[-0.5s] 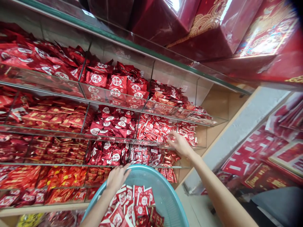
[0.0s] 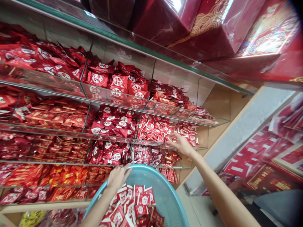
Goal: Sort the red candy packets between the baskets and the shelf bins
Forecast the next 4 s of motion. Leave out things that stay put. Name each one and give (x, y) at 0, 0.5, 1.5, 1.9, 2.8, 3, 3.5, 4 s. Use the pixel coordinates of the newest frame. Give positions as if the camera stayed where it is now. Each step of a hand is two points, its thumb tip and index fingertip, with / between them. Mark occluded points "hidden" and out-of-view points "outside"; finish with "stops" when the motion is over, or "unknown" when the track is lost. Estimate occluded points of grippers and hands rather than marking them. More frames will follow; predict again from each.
red and white candy packet: (171, 138) (161, 156) (143, 190) (143, 190) (143, 190) (143, 190) hidden hidden
red and white candy packet: hidden hidden hidden (168, 137) (178, 138) (154, 164) (145, 184) (140, 185)
right hand: (168, 141)/(169, 137) (161, 161)/(162, 148) (148, 176)/(147, 163) (166, 138)/(168, 140) (177, 139)/(175, 140) (162, 163)/(162, 165) (151, 184)/(153, 188) (146, 181)/(148, 185)

